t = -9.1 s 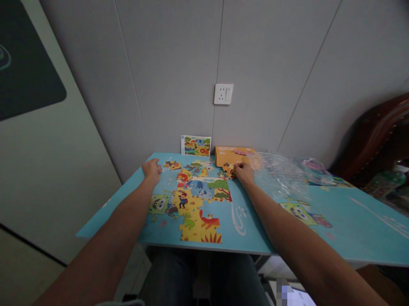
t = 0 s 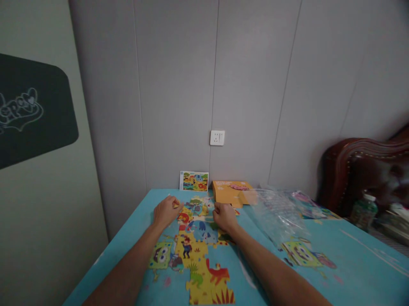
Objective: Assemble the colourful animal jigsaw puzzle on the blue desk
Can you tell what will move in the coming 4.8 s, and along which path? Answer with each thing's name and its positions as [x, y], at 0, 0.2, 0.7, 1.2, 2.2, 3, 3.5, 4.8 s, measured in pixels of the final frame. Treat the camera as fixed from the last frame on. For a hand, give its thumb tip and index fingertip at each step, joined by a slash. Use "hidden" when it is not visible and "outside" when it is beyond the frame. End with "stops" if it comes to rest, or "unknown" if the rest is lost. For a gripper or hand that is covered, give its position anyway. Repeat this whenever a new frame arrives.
jigsaw piece with large red lion face: [183, 219] [187, 216] [196, 216] [204, 226] [216, 236] [210, 234] [208, 243] [209, 252]
left hand: [182, 204]/[178, 206] [189, 216]/[183, 210] [195, 210]/[192, 215] [201, 219]/[197, 226] [205, 247]/[209, 238] [204, 248]/[209, 234] [202, 227]/[208, 225] [207, 244]/[209, 228]
right hand: [219, 211]/[218, 214] [216, 212]/[216, 215] [204, 212]/[208, 215] [208, 219]/[213, 224] [217, 225]/[225, 231] [212, 221]/[220, 228] [210, 235]/[212, 237] [215, 241]/[222, 241]

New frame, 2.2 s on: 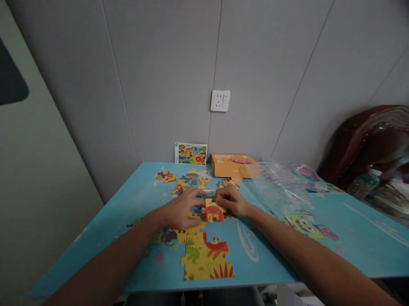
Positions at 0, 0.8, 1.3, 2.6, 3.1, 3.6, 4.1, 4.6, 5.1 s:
jigsaw piece with large red lion face: [214, 212] [207, 210] [205, 219] [206, 228] stops
left hand: [201, 224]/[206, 213] [200, 223]/[205, 209] [198, 202]/[205, 200] [204, 220]/[206, 202] [201, 215]/[206, 203] [200, 223]/[205, 204] [199, 224]/[206, 204] stops
right hand: [215, 201]/[224, 206] [210, 197]/[219, 204] [207, 211]/[210, 212] [212, 216]/[220, 216] [209, 216]/[218, 217] [209, 218]/[217, 219] [208, 219]/[217, 217] stops

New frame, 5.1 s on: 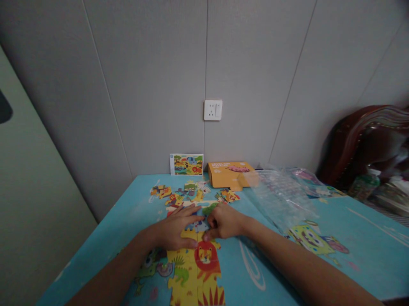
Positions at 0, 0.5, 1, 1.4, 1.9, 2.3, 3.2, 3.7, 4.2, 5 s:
jigsaw piece with small lion cub: [174, 201] [174, 201] [174, 201] [174, 201] [174, 201] [174, 201] [180, 200] [198, 213] [201, 215] [227, 247]
left hand: [197, 249]/[203, 217] [198, 252]/[203, 219] [198, 253]/[203, 221] [198, 248]/[204, 220] [197, 248]/[204, 220] [196, 230]/[201, 220] [184, 201]/[184, 192] [199, 215]/[190, 209] [201, 222]/[195, 212] [208, 266]/[216, 257]
right hand: [205, 241]/[215, 232] [205, 241]/[216, 232] [202, 247]/[214, 238] [201, 257]/[213, 241] [199, 263]/[211, 245] [197, 246]/[211, 237] [197, 222]/[204, 222] [204, 203]/[209, 208] [205, 202]/[210, 206] [222, 238]/[229, 239]

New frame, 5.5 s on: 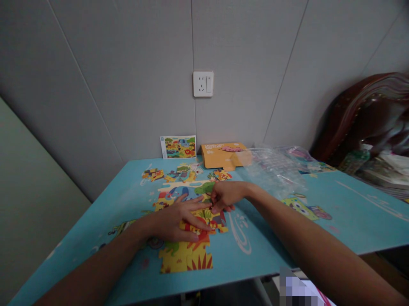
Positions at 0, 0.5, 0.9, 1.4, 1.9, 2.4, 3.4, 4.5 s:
left hand: [197, 242]/[211, 233] [198, 240]/[212, 231] [198, 240]/[212, 232] [198, 241]/[211, 233] [199, 237]/[211, 220] [191, 206]/[190, 188] [178, 192]/[177, 185] [177, 192]/[177, 184]
right hand: [213, 216]/[221, 211] [213, 215]/[222, 209] [215, 217]/[224, 207] [213, 201]/[227, 196] [213, 214]/[223, 203] [209, 196]/[224, 194] [220, 191]/[225, 188] [224, 168]/[228, 173]

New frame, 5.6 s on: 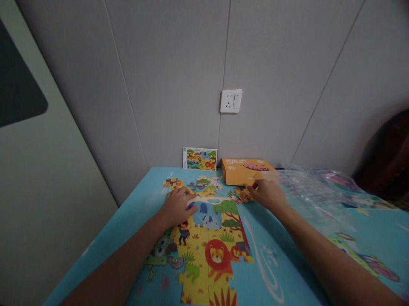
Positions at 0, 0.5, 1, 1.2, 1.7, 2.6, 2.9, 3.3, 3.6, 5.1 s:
jigsaw piece with orange animal and teal patch: [245, 195] [243, 193] [241, 191] [243, 191] [241, 183] [210, 214] [214, 205] [207, 201] [207, 200] [203, 204]
jigsaw piece with green foliage: [234, 195] [234, 195] [234, 195] [234, 195] [234, 195] [234, 195] [234, 195] [241, 190] [238, 183] [217, 197]
left hand: [197, 207]/[196, 197] [197, 207]/[196, 198] [197, 205]/[196, 198] [198, 203]/[197, 197] [197, 201]/[197, 196] [208, 197]/[203, 196] [214, 208]/[212, 202] [208, 202]/[204, 199] [207, 200]/[204, 197] [210, 197]/[206, 192]
right hand: [250, 186]/[254, 191] [238, 195]/[252, 198] [241, 196]/[246, 188] [245, 189]/[248, 190] [246, 179]/[248, 184] [213, 214]/[219, 216] [222, 197]/[230, 206] [236, 197]/[242, 190] [236, 186]/[241, 191] [208, 221]/[221, 224]

